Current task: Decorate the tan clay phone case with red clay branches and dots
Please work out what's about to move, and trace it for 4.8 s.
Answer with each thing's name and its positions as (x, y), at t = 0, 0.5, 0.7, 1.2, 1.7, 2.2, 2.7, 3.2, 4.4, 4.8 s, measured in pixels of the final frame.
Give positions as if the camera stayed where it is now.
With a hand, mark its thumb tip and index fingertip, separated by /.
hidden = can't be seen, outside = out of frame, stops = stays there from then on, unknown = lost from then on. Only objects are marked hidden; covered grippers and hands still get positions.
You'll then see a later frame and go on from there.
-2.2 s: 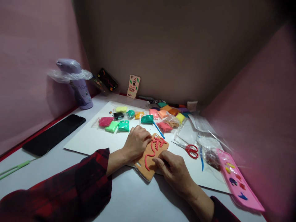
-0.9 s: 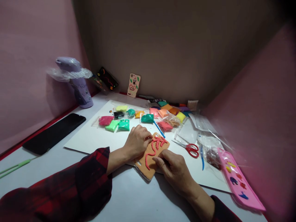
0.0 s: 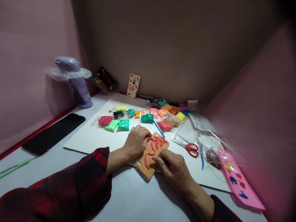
left hand: (149, 137)/(150, 139) (149, 137)/(151, 139) (148, 136)/(152, 140) (147, 136)/(153, 136) (146, 137)/(150, 136) (146, 138)/(149, 138) (146, 136)/(149, 136) (145, 131)/(144, 136) (147, 139)/(147, 141) (147, 139)/(145, 142)

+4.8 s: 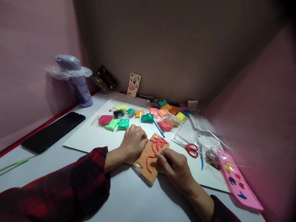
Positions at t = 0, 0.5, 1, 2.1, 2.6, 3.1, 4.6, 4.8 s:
left hand: (147, 139)/(145, 141) (145, 134)/(145, 137) (147, 135)/(147, 138) (148, 136)/(150, 139) (147, 133)/(150, 136) (149, 133)/(148, 139) (150, 133)/(146, 141) (150, 135)/(147, 141)

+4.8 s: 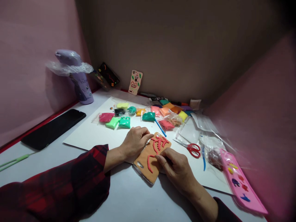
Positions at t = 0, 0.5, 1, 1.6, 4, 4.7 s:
left hand: (152, 134)/(148, 140) (153, 133)/(147, 141) (152, 133)/(148, 139) (153, 131)/(147, 142) outside (148, 134)/(150, 138)
right hand: (159, 156)/(162, 163) (159, 156)/(162, 163) (169, 151)/(169, 159) (172, 144)/(171, 153) (184, 142)/(176, 142) (170, 146)/(166, 144)

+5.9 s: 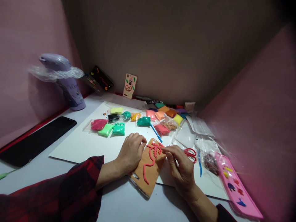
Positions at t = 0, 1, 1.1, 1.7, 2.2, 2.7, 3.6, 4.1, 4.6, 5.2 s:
tan clay phone case with red branches: (148, 167) (148, 167) (148, 167) (145, 169) (146, 167) (146, 169) (142, 164) (139, 165) (145, 153) (146, 129)
red-handled scissors: (189, 154) (189, 154) (189, 154) (189, 154) (189, 154) (189, 154) (189, 154) (189, 154) (185, 153) (187, 148)
left hand: (144, 143)/(145, 146) (135, 145)/(140, 144) (134, 144)/(139, 145) (133, 145)/(137, 147) (136, 137)/(140, 136) (138, 137)/(138, 141) (138, 137)/(134, 141) (137, 136)/(133, 139) (134, 130)/(133, 132) (130, 131)/(129, 129)
right hand: (168, 154)/(162, 151) (172, 170)/(165, 174) (172, 167)/(164, 173) (169, 165)/(159, 166) (170, 187)/(163, 183) (160, 193)/(157, 188) (166, 186)/(162, 179) (162, 142)/(160, 144) (190, 156)/(186, 158) (179, 147)/(181, 144)

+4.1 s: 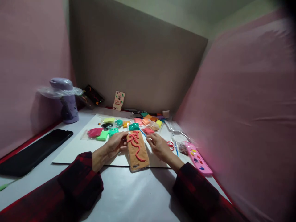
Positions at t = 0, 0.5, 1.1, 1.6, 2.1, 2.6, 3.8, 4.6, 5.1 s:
tan clay phone case with red branches: (137, 150) (140, 144) (139, 126) (146, 127) (139, 134) (136, 131) (135, 134) stops
red-handled scissors: (171, 146) (167, 145) (165, 135) (166, 131) (161, 132) (162, 137) (143, 159) stops
left hand: (133, 133)/(130, 137) (129, 131)/(128, 133) (127, 132)/(126, 130) (131, 131)/(133, 131) (128, 128)/(135, 127) (126, 126)/(132, 125) (124, 128)/(132, 129) (125, 128)/(131, 130) (126, 126)/(131, 128)
right hand: (150, 138)/(149, 141) (170, 146)/(169, 148) (161, 135)/(163, 136) (161, 129)/(167, 128) (156, 133)/(161, 131) (154, 141)/(159, 137) (139, 165)/(141, 162) stops

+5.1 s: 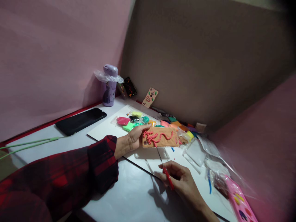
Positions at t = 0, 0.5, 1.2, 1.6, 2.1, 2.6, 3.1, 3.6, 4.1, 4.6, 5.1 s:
tan clay phone case with red branches: (160, 138) (160, 138) (160, 138) (160, 138) (160, 139) (160, 138) (159, 137) (157, 135) (160, 141) (161, 161) (171, 150)
red-handled scissors: (165, 170) (164, 170) (164, 170) (164, 170) (164, 169) (164, 169) (165, 171) (192, 154) (191, 158) (196, 162) (196, 162)
left hand: (153, 123)/(157, 127) (153, 123)/(158, 127) (154, 124)/(158, 127) (154, 124)/(159, 128) (154, 124)/(158, 127) (153, 125)/(158, 129) (151, 125)/(157, 129) (150, 123)/(156, 128) (153, 128)/(159, 133) (157, 133)/(162, 146) (159, 133)/(157, 136)
right hand: (158, 173)/(159, 170) (157, 175)/(159, 171) (157, 175)/(159, 171) (156, 176)/(159, 172) (157, 176)/(159, 172) (157, 176)/(160, 172) (158, 177)/(160, 172) (194, 156)/(189, 147) (196, 160)/(192, 159) (177, 162)/(174, 166) (180, 158)/(178, 156)

